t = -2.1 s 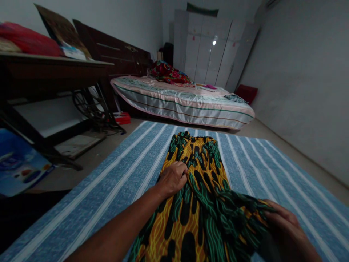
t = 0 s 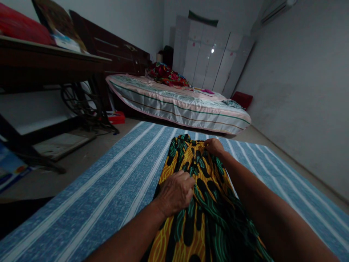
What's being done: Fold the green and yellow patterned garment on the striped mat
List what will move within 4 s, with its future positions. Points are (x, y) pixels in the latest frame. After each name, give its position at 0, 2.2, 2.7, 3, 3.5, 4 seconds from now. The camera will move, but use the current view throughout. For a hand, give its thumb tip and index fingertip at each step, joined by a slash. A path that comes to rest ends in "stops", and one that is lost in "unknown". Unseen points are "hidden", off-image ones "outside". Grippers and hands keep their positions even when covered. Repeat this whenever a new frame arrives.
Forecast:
green and yellow patterned garment: (197, 200) outside (200, 253) (200, 253) (200, 242) (202, 244)
right hand: (208, 148)/(204, 146) outside outside outside outside outside

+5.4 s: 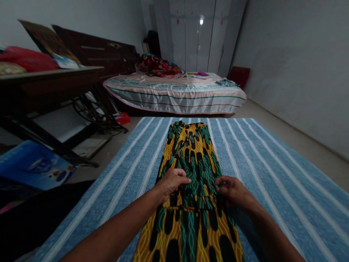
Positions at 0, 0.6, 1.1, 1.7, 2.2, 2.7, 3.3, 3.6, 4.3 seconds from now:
green and yellow patterned garment: (191, 186) (190, 187) (190, 190) (191, 191) (192, 193) (191, 194) (193, 193) stops
left hand: (191, 181)/(184, 181) (183, 182)/(182, 177) (190, 185)/(184, 183) (192, 187)/(182, 187) (193, 187)/(185, 189) (191, 193)/(187, 183) (195, 202)/(187, 178) (191, 199)/(189, 180) (186, 205)/(190, 205)
right hand: (215, 189)/(217, 186) (220, 193)/(218, 191) (227, 202)/(222, 197) (224, 192)/(223, 199) (224, 198)/(218, 194) (221, 194)/(216, 194) (221, 187)/(218, 187) (220, 190)/(217, 187) (229, 192)/(224, 190)

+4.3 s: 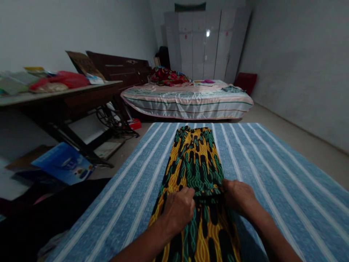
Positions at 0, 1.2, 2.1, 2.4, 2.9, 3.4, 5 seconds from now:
green and yellow patterned garment: (196, 189) (194, 187) (194, 177) (193, 171) (191, 164) (193, 164) (194, 168)
left hand: (189, 199)/(193, 200) (184, 195)/(189, 196) (185, 159)/(187, 158) (183, 159)/(187, 158) (181, 158)/(185, 157) (186, 155)/(189, 153) (187, 158)/(191, 155)
right hand: (229, 190)/(225, 190) (223, 188)/(220, 189) (224, 188)/(222, 190) (208, 156)/(207, 158) (200, 145)/(199, 148) (203, 146)/(200, 145) (201, 142)/(202, 143)

